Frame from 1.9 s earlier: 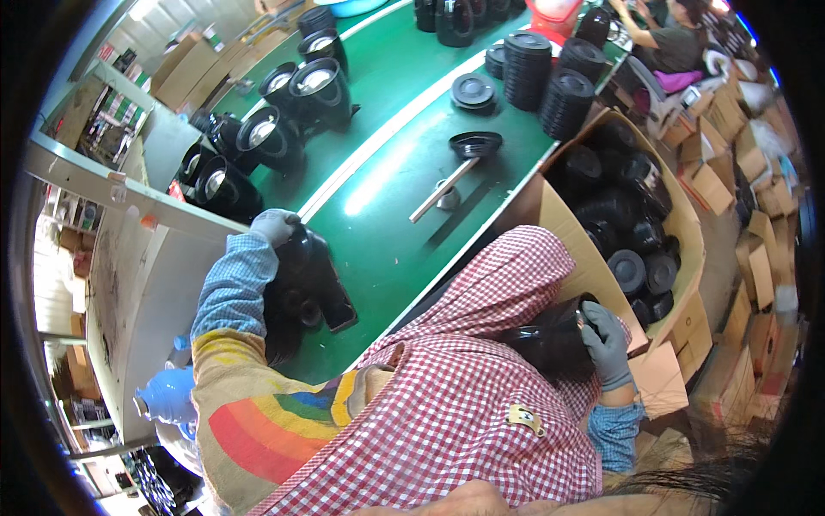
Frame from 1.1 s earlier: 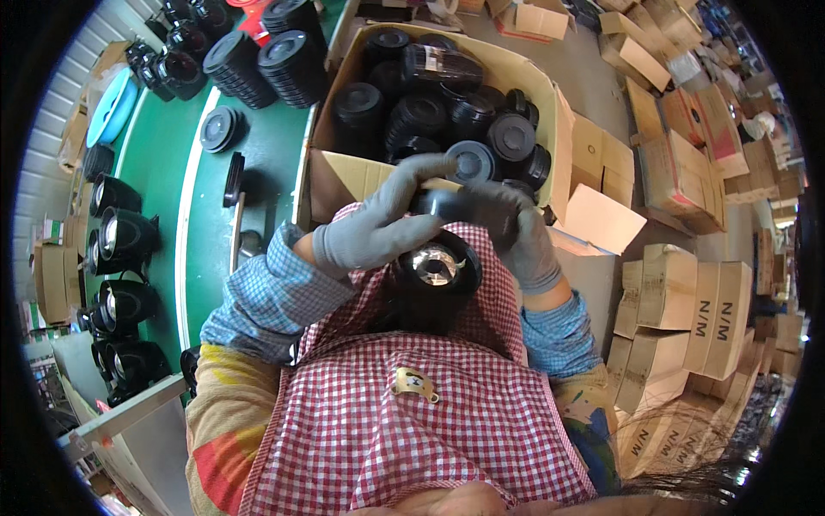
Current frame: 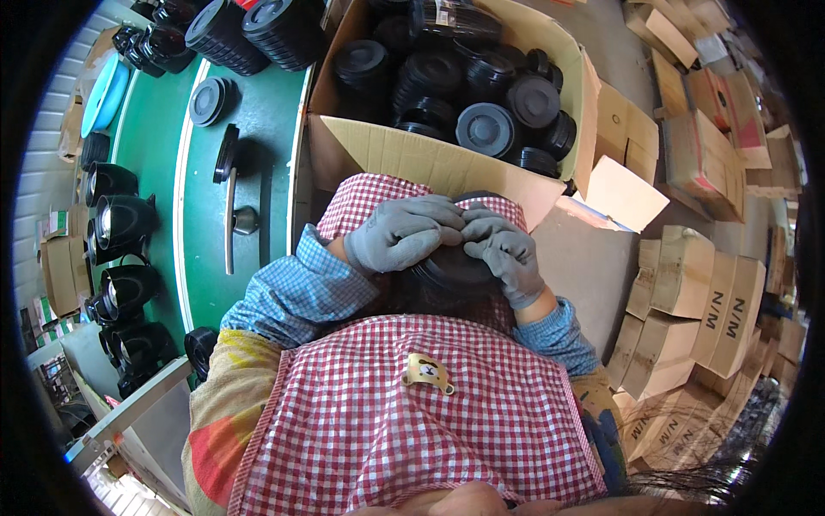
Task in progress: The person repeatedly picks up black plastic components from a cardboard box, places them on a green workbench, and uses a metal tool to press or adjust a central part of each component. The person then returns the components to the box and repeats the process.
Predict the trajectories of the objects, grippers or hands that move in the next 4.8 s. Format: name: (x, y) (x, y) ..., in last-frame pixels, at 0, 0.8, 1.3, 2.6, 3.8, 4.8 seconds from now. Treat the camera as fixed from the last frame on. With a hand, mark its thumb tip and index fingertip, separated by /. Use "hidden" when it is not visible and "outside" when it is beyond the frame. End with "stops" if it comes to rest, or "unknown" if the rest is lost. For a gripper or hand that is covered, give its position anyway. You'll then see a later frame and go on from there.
black thermos jug body: (428, 292) (437, 290) (426, 293) (459, 281) (416, 287) (399, 282)
round black plastic base cap: (454, 262) (458, 257) (447, 264) (474, 263) (421, 247) hidden
left hand: (434, 238)/(453, 239) (444, 244)/(456, 228) (438, 239)/(453, 233) (455, 286)/(466, 194) (470, 217)/(476, 209) (467, 234)/(478, 222)
right hand: (484, 255)/(469, 258) (478, 258)/(461, 223) (458, 274)/(457, 238) (499, 240)/(471, 200) (428, 295)/(391, 242) (424, 298)/(385, 256)

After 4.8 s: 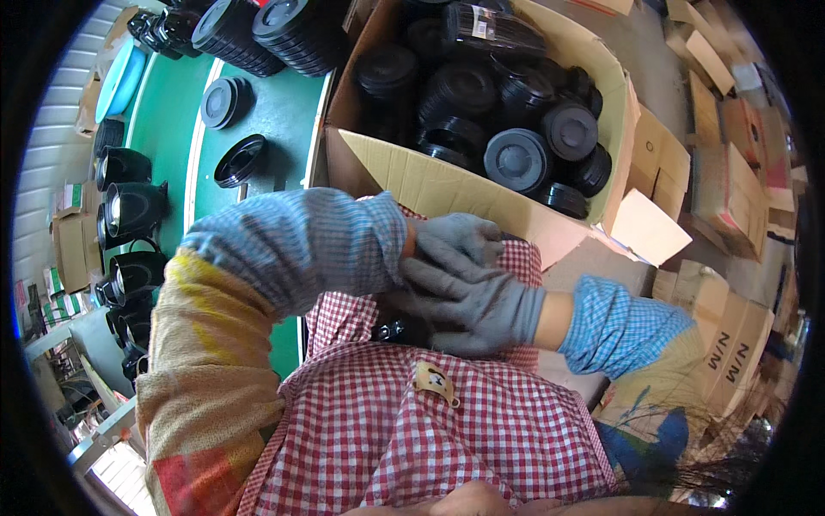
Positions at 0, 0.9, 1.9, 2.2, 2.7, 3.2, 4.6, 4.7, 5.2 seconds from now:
black thermos jug body: (406, 322) (374, 306) (424, 372) (406, 363) (428, 346) (408, 331) (427, 347) (418, 350) (109, 157)
round black plastic base cap: hidden hidden (439, 333) (435, 323) (429, 310) (423, 299) (477, 332) (480, 339) (152, 108)
left hand: (481, 276)/(495, 262) (280, 252)/(310, 230) (447, 263)/(456, 256) (484, 284)/(479, 277) (464, 299)/(477, 280) (483, 275)/(491, 258) (346, 289)/(361, 283) (353, 299)/(370, 296) (132, 186)/(136, 163)
right hand: (429, 346)/(393, 302) (426, 386)/(499, 303) (472, 369)/(471, 281) (422, 370)/(376, 343) (452, 363)/(404, 330) (448, 338)/(411, 322) (498, 334)/(509, 278) (503, 347)/(518, 279) (453, 206)/(450, 167)

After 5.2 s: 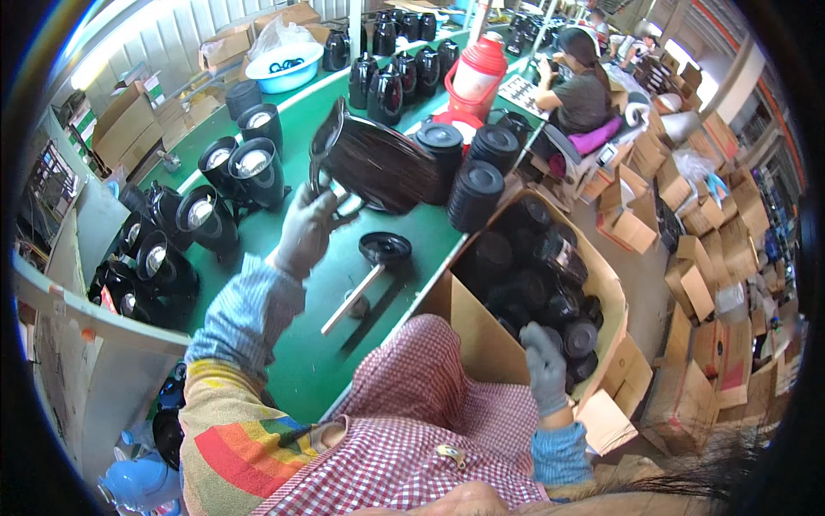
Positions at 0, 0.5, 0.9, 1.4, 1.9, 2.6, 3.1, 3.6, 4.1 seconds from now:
black thermos jug body: (376, 163) (347, 111) (354, 116) stops
round black plastic base cap: (432, 178) (353, 143) stops
black thermos jug body: (262, 128) (262, 128) (263, 125) (315, 72) (499, 374) (469, 428) (459, 426) (465, 421) (469, 432)
round black plastic base cap: (384, 248) (384, 248) (384, 248) (384, 248) (384, 248) (384, 248) (384, 248) (357, 237) (268, 273)
left hand: (334, 189)/(339, 175) (355, 118)/(344, 119) (267, 122)/(256, 115) (294, 99)/(301, 80) (448, 396)/(450, 389) (473, 393)/(487, 381) (473, 377)/(487, 375) (347, 228)/(347, 235) (249, 257)/(260, 248)
right hand: (529, 352)/(531, 331) (514, 401)/(518, 389) (517, 398)/(522, 387) (537, 393)/(542, 378) (559, 412)/(573, 348) (482, 484)/(503, 446) (472, 440)/(483, 412) (476, 436)/(483, 404) (522, 402)/(524, 386)

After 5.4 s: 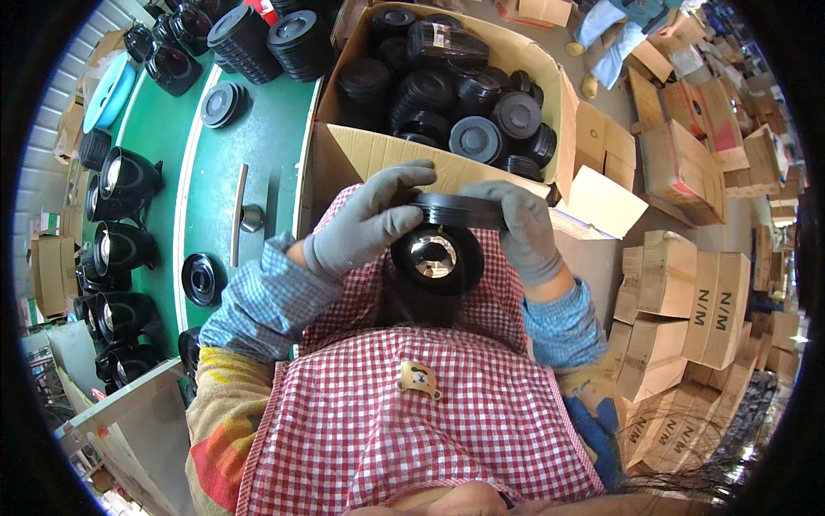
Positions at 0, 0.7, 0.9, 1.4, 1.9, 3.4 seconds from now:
black thermos jug body: (431, 271) (431, 271) (431, 271) (425, 298) (431, 297) (439, 296)
round black plastic base cap: (454, 210) (451, 255) stops
left hand: (417, 209)/(429, 177) (404, 276)/(424, 262) (405, 215)/(434, 217) (421, 232)/(445, 234) (409, 254)/(439, 209) (418, 220)/(445, 213)
right hand: (519, 197)/(472, 196) (481, 257)/(467, 249) (474, 261)/(463, 256) (460, 257)/(467, 265) (486, 226)/(458, 211) (481, 245)/(458, 189)

